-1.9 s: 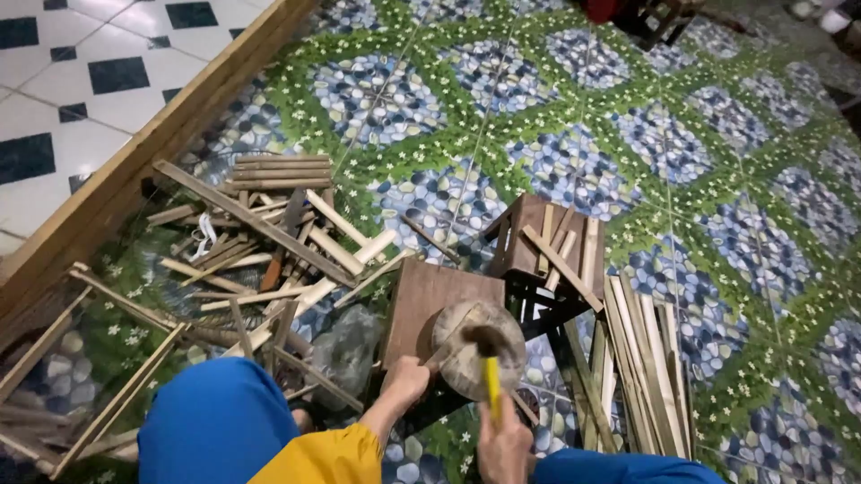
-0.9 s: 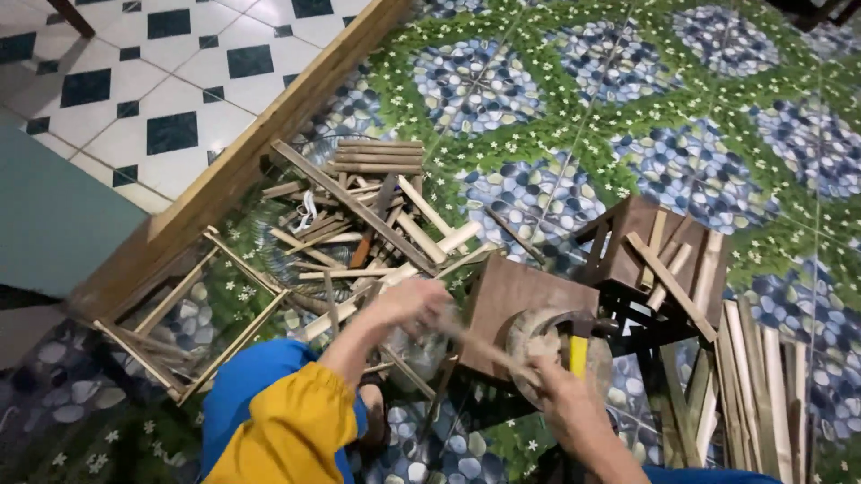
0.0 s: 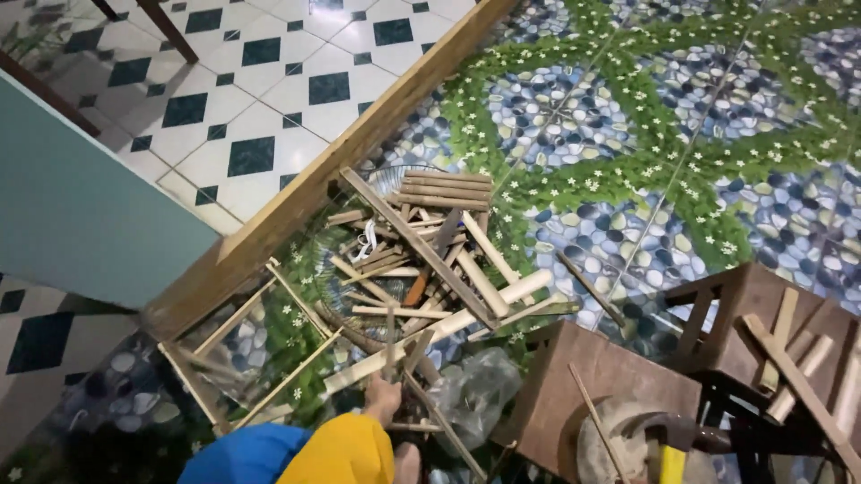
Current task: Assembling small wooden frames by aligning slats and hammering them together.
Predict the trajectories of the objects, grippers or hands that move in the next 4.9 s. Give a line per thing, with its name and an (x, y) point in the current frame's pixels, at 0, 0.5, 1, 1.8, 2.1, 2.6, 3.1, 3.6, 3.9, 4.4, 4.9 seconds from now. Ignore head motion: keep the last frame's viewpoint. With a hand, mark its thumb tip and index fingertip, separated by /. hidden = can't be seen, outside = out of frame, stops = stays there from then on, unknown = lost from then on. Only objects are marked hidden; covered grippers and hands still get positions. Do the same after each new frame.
yellow and black claw hammer: (666, 461) (659, 453) (680, 452) (752, 390) (762, 443) stops
flat wooden slat: (614, 411) (623, 402) (667, 410) (759, 353) (786, 353) (671, 364) (660, 369) (693, 353) (697, 341) (678, 348) (672, 342)
T-shaped wooden frame piece: (410, 355) (453, 368) (624, 425) (706, 413) (657, 419) (641, 434) (637, 445) (642, 430) (632, 425) (632, 429) (626, 423)
left hand: (398, 384)/(385, 373) (430, 396)/(429, 377) (614, 373)/(617, 374) (684, 408)/(713, 410) (660, 400)/(680, 385) (653, 405)/(676, 396) (658, 407)/(675, 409) (696, 394)/(712, 383) (702, 390)/(716, 381) (693, 392)/(709, 386) (689, 391)/(707, 387)

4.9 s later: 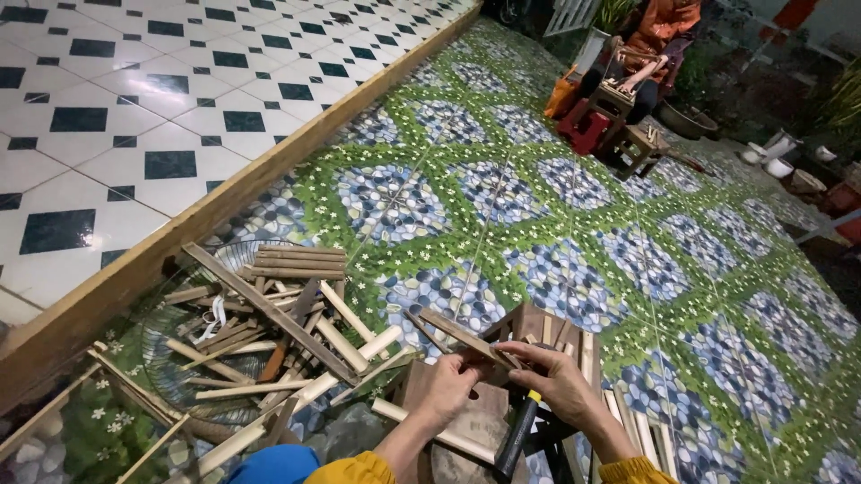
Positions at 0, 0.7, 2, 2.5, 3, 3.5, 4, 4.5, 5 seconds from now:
flat wooden slat: (468, 337) (458, 330) (454, 340) (457, 343) (483, 355) (495, 356) (478, 344) (421, 331) (393, 324)
T-shaped wooden frame piece: (447, 401) (451, 394) (447, 398) (460, 398) (459, 401) (451, 402) (439, 399) (404, 375) (405, 388)
left hand: (484, 371)/(493, 366) (295, 357)/(304, 344) (459, 368)/(470, 365) (445, 356)/(446, 359) (470, 359)/(472, 358) (462, 350)/(461, 355) (447, 346)/(447, 348) (398, 332)/(398, 338) (381, 324)/(383, 327)
right hand: (511, 378)/(497, 348) (500, 361)/(484, 337) (499, 375)/(482, 349) (500, 375)/(480, 346) (498, 379)/(487, 357) (560, 414)/(565, 400) (423, 404)/(428, 397) (398, 409)/(396, 391) (413, 427)/(427, 433)

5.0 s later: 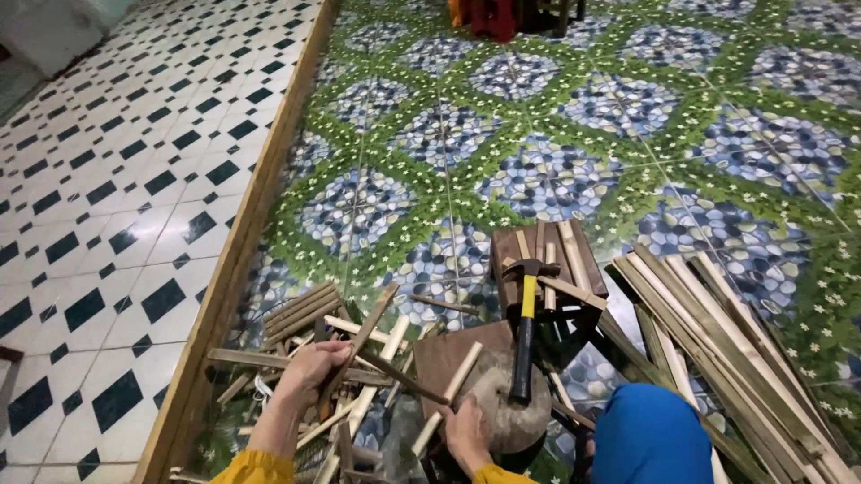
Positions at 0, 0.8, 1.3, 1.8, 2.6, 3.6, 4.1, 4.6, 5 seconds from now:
flat wooden slat: (359, 343) (363, 367) (436, 426) (437, 481) outside outside outside outside outside
T-shaped wooden frame piece: (410, 384) (438, 397) (520, 398) (558, 385) (478, 393) (484, 398) (488, 399) (489, 399) (525, 386)
left hand: (345, 350)/(353, 350) (355, 370)/(364, 365) (438, 438)/(436, 420) (440, 462)/(440, 431) outside/(451, 483) outside/(455, 473) outside/(454, 472) outside/(448, 471) (427, 457)/(425, 442)
right hand: (444, 409)/(462, 406) (431, 397)/(427, 390) (505, 393)/(497, 390) (542, 381)/(533, 381) (471, 403)/(479, 422) (476, 418)/(477, 429) (478, 423)/(479, 427) (480, 424)/(480, 429) (513, 392)/(511, 392)

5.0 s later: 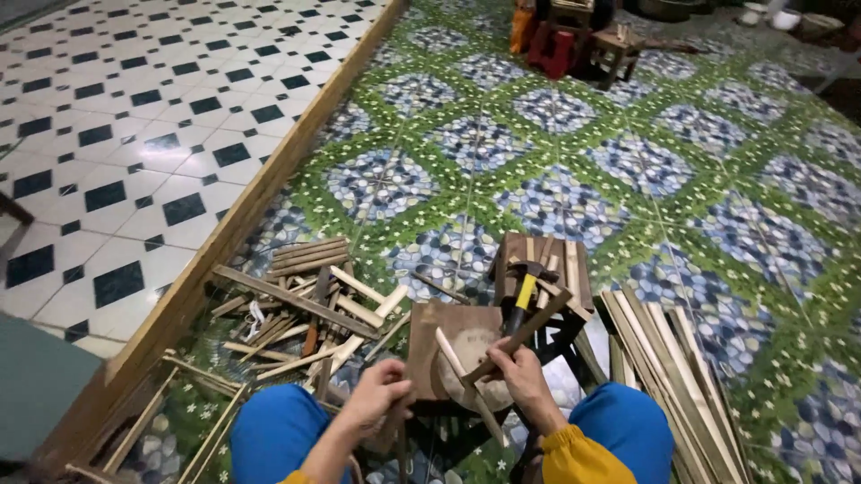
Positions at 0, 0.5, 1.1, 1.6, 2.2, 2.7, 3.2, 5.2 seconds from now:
yellow and black claw hammer: (522, 304) (522, 304) (522, 304) (522, 304) (522, 304) (522, 304) (522, 304) (548, 318)
flat wooden slat: (390, 423) (417, 362) (435, 394) (438, 403) (439, 403) (448, 405) (430, 369) (431, 343)
T-shaped wooden frame piece: (504, 350) (504, 352) (492, 369) (493, 368) (491, 371) (480, 350) (468, 340) (386, 349)
left hand: (407, 387)/(407, 375) (408, 374)/(410, 366) (434, 400)/(430, 392) (434, 400)/(433, 394) (434, 402)/(430, 396) (437, 398)/(434, 392) (430, 381)/(432, 372) (430, 365)/(423, 359)
right hand: (493, 351)/(491, 352) (497, 352)/(493, 353) (485, 366)/(479, 367) (482, 367)/(478, 367) (480, 372)/(476, 371) (477, 362)/(474, 364) (476, 354)/(473, 360) (544, 335)/(545, 339)

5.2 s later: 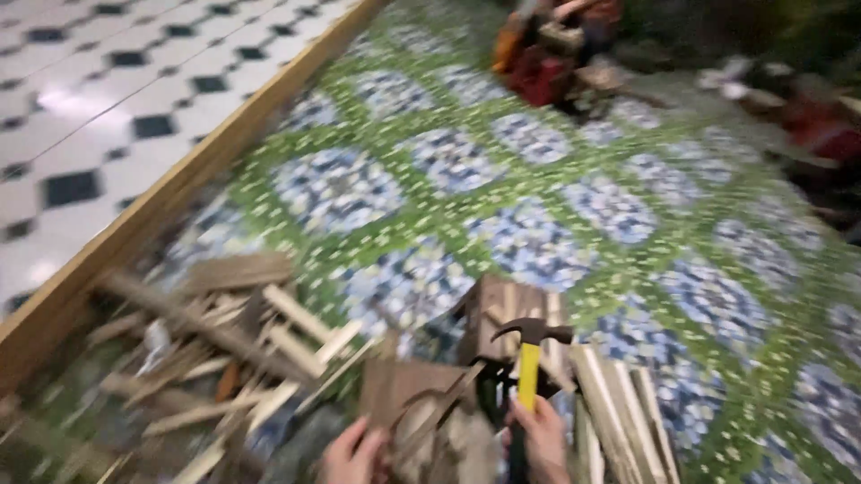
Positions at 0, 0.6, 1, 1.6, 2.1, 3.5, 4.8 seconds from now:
yellow and black claw hammer: (527, 387) (460, 462) (469, 482) outside outside outside outside
flat wooden slat: (381, 403) (411, 385) (410, 415) (415, 412) (413, 425) (417, 419) (404, 445)
left hand: (377, 436)/(368, 422) (394, 455)/(390, 430) (368, 477)/(391, 432) outside/(407, 439) outside/(410, 460) (407, 460)/(410, 470) outside
right hand: (517, 403)/(517, 405) outside/(458, 483) outside outside outside outside outside

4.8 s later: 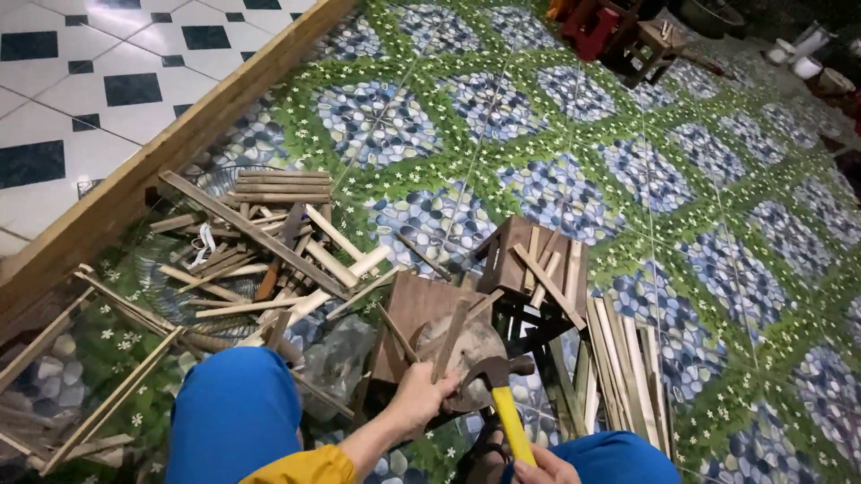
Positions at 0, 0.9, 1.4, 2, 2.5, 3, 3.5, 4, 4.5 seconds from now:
yellow and black claw hammer: (511, 422) (489, 346) (491, 342) (501, 360) stops
flat wooden slat: (448, 347) (438, 348) (432, 353) (388, 355) (400, 370) (401, 365) stops
left hand: (453, 379)/(450, 390) (451, 375)/(448, 383) (449, 372)/(445, 375) (394, 354)/(405, 350) (407, 377)/(403, 365) (409, 371)/(406, 360) (411, 369)/(408, 359) (413, 369)/(412, 360) (415, 373)/(414, 364)
right hand: (521, 465)/(513, 447) (481, 376)/(502, 348) (486, 366)/(481, 351) (473, 377)/(467, 379) (464, 393)/(461, 397) (460, 394)/(457, 399) stops

